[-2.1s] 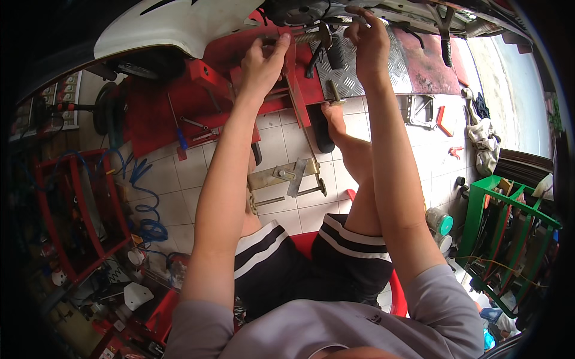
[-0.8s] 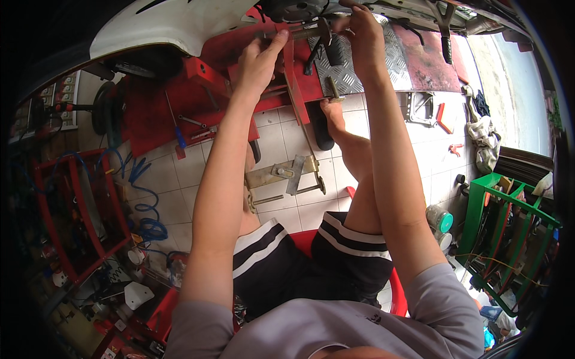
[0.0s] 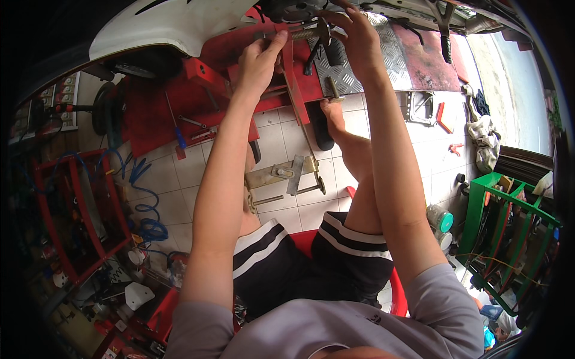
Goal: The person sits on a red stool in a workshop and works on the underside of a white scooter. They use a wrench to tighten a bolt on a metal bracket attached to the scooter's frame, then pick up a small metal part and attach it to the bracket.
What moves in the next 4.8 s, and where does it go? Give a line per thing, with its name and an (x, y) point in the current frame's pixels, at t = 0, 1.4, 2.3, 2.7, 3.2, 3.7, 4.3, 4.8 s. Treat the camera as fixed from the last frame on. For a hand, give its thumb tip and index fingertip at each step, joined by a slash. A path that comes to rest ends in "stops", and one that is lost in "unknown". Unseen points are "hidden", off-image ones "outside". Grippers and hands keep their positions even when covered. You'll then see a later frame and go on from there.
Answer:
left hand: (286, 32)/(284, 51) (286, 31)/(284, 48) (289, 31)/(279, 40) (287, 31)/(277, 40) (289, 31)/(279, 41) (289, 32)/(280, 45) (283, 31)/(287, 54) (298, 36)/(304, 77)
right hand: (352, 9)/(336, 0) (350, 14)/(334, 10) (354, 13)/(340, 8) (371, 9)/outside (370, 11)/(346, 4) (341, 20)/(327, 19) (348, 14)/(333, 9) (338, 15)/(324, 15)

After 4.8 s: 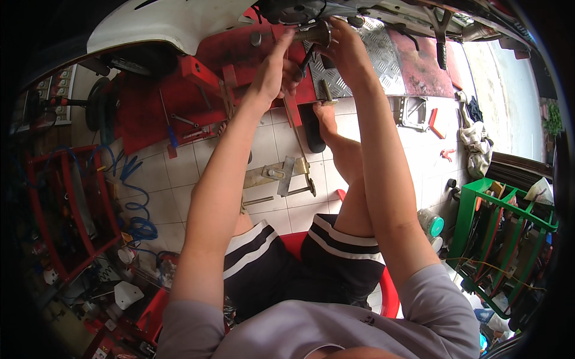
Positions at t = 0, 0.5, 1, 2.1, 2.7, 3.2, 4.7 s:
left hand: (292, 38)/(297, 79) (301, 41)/(306, 56) (301, 38)/(306, 56) (293, 44)/(289, 74) (289, 40)/(278, 76) (290, 38)/(276, 77) (293, 37)/(274, 52)
right hand: (334, 19)/(320, 18) (330, 19)/(320, 18) (347, 21)/(326, 17) (331, 19)/(326, 12) (331, 24)/(328, 17) (321, 27)/(319, 30) (320, 30)/(311, 30)

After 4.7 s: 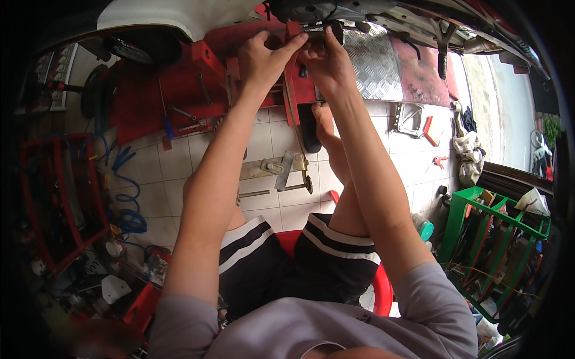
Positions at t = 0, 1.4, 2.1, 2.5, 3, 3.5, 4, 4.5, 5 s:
left hand: (303, 36)/(281, 49) (306, 37)/(290, 39) stops

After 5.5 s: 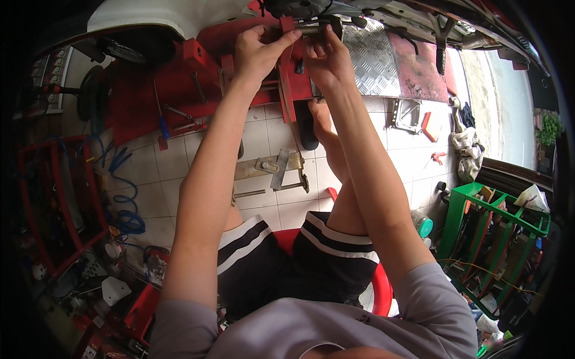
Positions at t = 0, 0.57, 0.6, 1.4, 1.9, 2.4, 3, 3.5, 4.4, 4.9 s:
large threaded bolt with round disc head: (321, 29) (321, 29) (321, 29) (321, 28) (326, 28) (346, 52) (369, 68) (358, 86) (337, 86) (337, 86)
flat silver metal strip: (279, 169) (279, 169) (279, 169) (279, 169) (279, 169) (279, 169) (279, 169) (279, 169) (279, 169) (279, 152)
left hand: (298, 33)/(287, 36) (299, 34)/(286, 35) (299, 34)/(287, 35) (297, 33)/(288, 34) (297, 33)/(289, 35) (299, 34)/(287, 36) (282, 38)/(273, 43) (275, 67)/(263, 68) (261, 80)/(256, 76) (268, 135)/(267, 122)
right hand: (329, 27)/(321, 29) (329, 28)/(324, 27) (329, 28)/(324, 27) (327, 28)/(320, 25) (332, 31)/(325, 22) (350, 38)/(346, 39) (358, 63)/(360, 63) (352, 81)/(354, 79) (325, 85)/(333, 72) (286, 149)/(289, 124)

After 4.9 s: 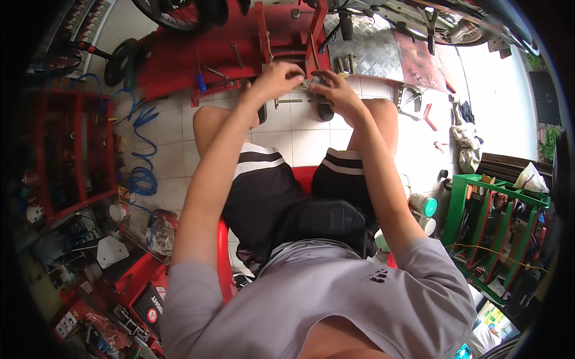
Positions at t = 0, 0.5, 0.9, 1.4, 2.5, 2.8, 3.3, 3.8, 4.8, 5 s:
flat silver metal strip: (311, 83) (309, 79) (308, 78) (306, 76) (301, 99) (303, 93) (304, 83) hidden hidden hidden
left hand: (301, 77)/(300, 70) (293, 81)/(292, 74) (295, 83)/(296, 77) (301, 82)/(300, 79) (297, 93)/(298, 85) (298, 87)/(299, 80) (300, 88)/(302, 81) (294, 84)/(302, 79) (283, 79)/(302, 79) (280, 79)/(302, 78)
right hand: (313, 90)/(315, 75) (313, 83)/(316, 72) (309, 75)/(312, 74) (313, 71)/(310, 77) (304, 80)/(303, 72) (306, 84)/(303, 77) (304, 86)/(301, 82) (302, 85)/(300, 79) stops

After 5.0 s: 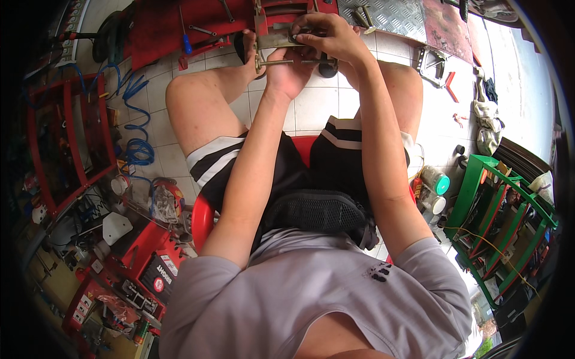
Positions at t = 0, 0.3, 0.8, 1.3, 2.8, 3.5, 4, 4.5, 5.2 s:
small metal clamp plate with bolt: (298, 34) (299, 34) (299, 34) (299, 33) (297, 28) (294, 26) (331, 6) hidden hidden
left hand: (271, 33)/(300, 31) (278, 34)/(302, 31) (270, 33)/(300, 30) (282, 34)/(303, 32) (290, 38)/(297, 36) (303, 54)/(308, 53) (337, 12)/(337, 3) (307, 32)/(311, 26) (308, 45)/(311, 39)
right hand: (298, 38)/(296, 30) (298, 38)/(296, 30) (298, 38)/(295, 29) (298, 37)/(295, 30) (294, 25)/(288, 19) (291, 24)/(283, 21) outside/(310, 5) outside/(361, 8) (370, 12)/(363, 12)

